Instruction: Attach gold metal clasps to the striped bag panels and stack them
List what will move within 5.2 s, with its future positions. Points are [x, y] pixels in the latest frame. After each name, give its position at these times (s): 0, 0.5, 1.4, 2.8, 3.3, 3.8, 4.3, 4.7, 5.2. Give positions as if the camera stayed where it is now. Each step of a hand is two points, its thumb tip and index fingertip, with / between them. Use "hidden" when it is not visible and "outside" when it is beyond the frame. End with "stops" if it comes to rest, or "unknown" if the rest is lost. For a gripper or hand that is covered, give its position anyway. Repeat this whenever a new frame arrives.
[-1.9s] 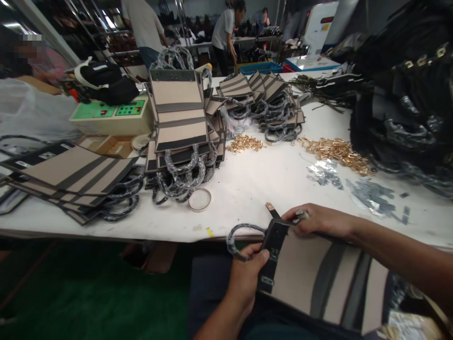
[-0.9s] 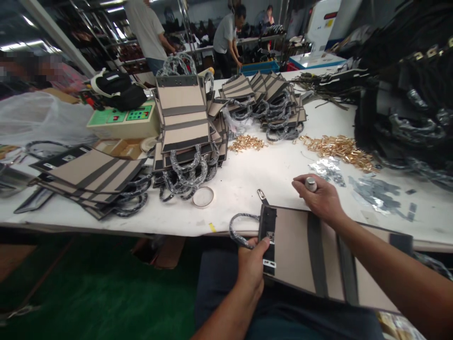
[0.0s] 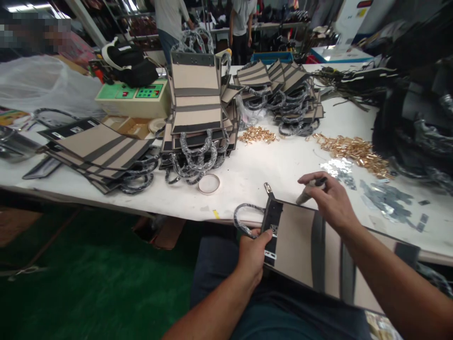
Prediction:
beige striped bag panel: [331, 253] [331, 252] [329, 251] [337, 258] [340, 250] [326, 232] [321, 238] [321, 245] [324, 245]
wooden-handled hand tool: [310, 192] [295, 222] [256, 220] [290, 214] [298, 214] [307, 215] [315, 215] [349, 223] [400, 234]
left hand: [277, 228]/[274, 233] [276, 226]/[274, 235] [274, 228]/[271, 230] [247, 243]/[234, 224] [273, 227]/[270, 200] unknown
right hand: [307, 187]/[307, 181] [300, 206]/[305, 226] [244, 219]/[259, 230] [286, 209]/[282, 207] [285, 204]/[281, 206] [278, 209]/[280, 209] [275, 215]/[276, 205] [307, 204]/[302, 202] [427, 208]/[424, 205]

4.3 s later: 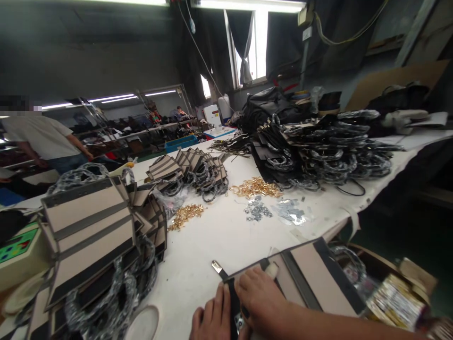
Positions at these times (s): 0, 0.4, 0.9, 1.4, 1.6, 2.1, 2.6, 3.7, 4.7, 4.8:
beige striped bag panel: [289, 295] [290, 309] [292, 306] [296, 321] [296, 321] [296, 334] [300, 338] outside [303, 336] [303, 335]
wooden-handled hand tool: [270, 273] [291, 258] [316, 241] [339, 225] [305, 263] [268, 292] [271, 293] hidden hidden hidden
left hand: [232, 318]/[228, 289] [235, 322]/[229, 289] [239, 323]/[230, 287] [251, 339]/[229, 294] [254, 339]/[230, 295] [236, 317]/[231, 296] stops
right hand: [242, 308]/[236, 293] [253, 273]/[251, 273] [312, 209]/[310, 205] [307, 208]/[310, 210] [271, 252]/[277, 253] [232, 301]/[232, 300] [234, 302]/[231, 305] [235, 298]/[233, 299] [242, 301]/[240, 301] [242, 299]/[241, 299]

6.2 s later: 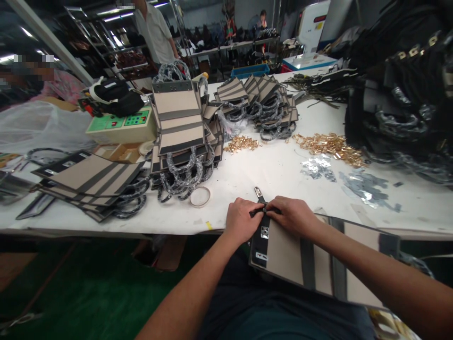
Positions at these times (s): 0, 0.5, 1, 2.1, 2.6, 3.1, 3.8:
beige striped bag panel: [322, 258] [321, 253] [322, 251] [317, 242] [319, 246] [320, 250] [322, 245]
wooden-handled hand tool: hidden hidden hidden [289, 199] hidden hidden [268, 193]
left hand: [262, 212]/[266, 206] [262, 208]/[260, 197] [263, 210]/[263, 212] [263, 208]/[263, 207] stops
right hand: [270, 212]/[268, 212] [270, 212]/[267, 212] [270, 211]/[274, 211] [308, 174]/[310, 191] [250, 182]/[259, 199] [243, 188]/[255, 204] [264, 177]/[272, 195]

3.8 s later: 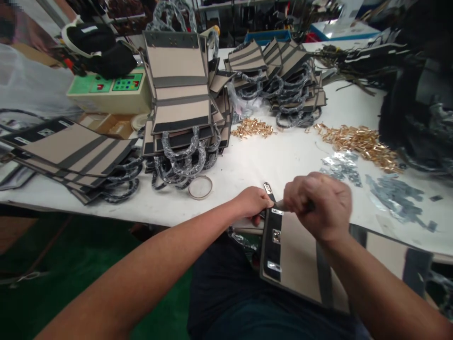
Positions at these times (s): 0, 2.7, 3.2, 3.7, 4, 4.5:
beige striped bag panel: [340, 264] [30, 142] stops
beige striped bag panel: [180, 85] [180, 85] [172, 83] [157, 80] [213, 240] [276, 310]
wooden-handled hand tool: [294, 205] hidden hidden [303, 194] [364, 264] hidden
left hand: [274, 207]/[271, 213] [28, 138]/[14, 131] unknown

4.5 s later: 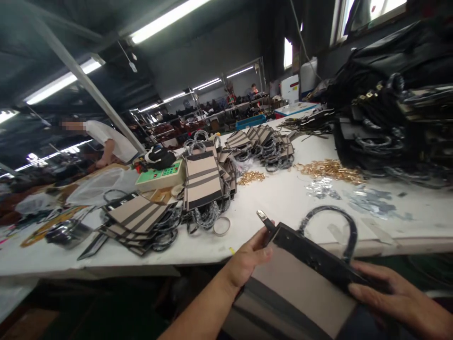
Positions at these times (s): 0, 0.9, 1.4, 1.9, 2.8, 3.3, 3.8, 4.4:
beige striped bag panel: [294, 297] [262, 278] [270, 251] [252, 278] [257, 260] [266, 276] [267, 275] [261, 274]
thin tape roll: [221, 226] [221, 226] [221, 226] [220, 225] [346, 217] outside stops
left hand: [271, 252]/[277, 228] [272, 236]/[276, 231] [276, 242]/[276, 227] [278, 255]/[276, 232] [275, 246]/[275, 230] [285, 254]/[277, 231] [285, 251]/[276, 229] [282, 249]/[276, 228]
right hand: [345, 278]/[331, 265] [305, 274]/[309, 290] [309, 242]/[307, 243] [233, 229]/[230, 224] unknown

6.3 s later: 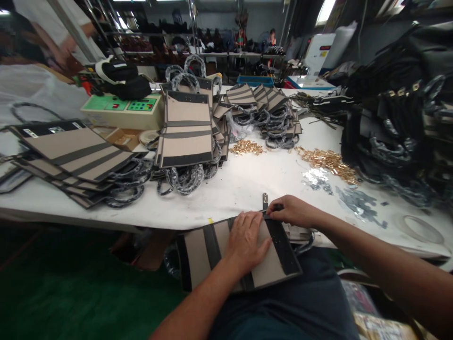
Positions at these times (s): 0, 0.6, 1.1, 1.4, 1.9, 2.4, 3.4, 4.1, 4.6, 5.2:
square silver washer: hidden hidden hidden hidden hidden hidden [303, 182] [276, 238] stops
left hand: [269, 239]/[264, 214] [269, 238]/[268, 216] [272, 230]/[267, 215] [272, 230]/[267, 216] [272, 230]/[268, 216] [270, 228]/[268, 215] [272, 230]/[267, 216] [270, 230]/[268, 217] [271, 230]/[268, 216] [268, 217]/[268, 215]
right hand: [271, 215]/[268, 218] [272, 214]/[268, 215] [278, 226]/[280, 225] [279, 233]/[282, 233] [280, 234]/[282, 235] [283, 237]/[281, 234] [303, 184]/[304, 184] [280, 236]/[275, 234] [287, 218]/[288, 220] [300, 176]/[300, 189]

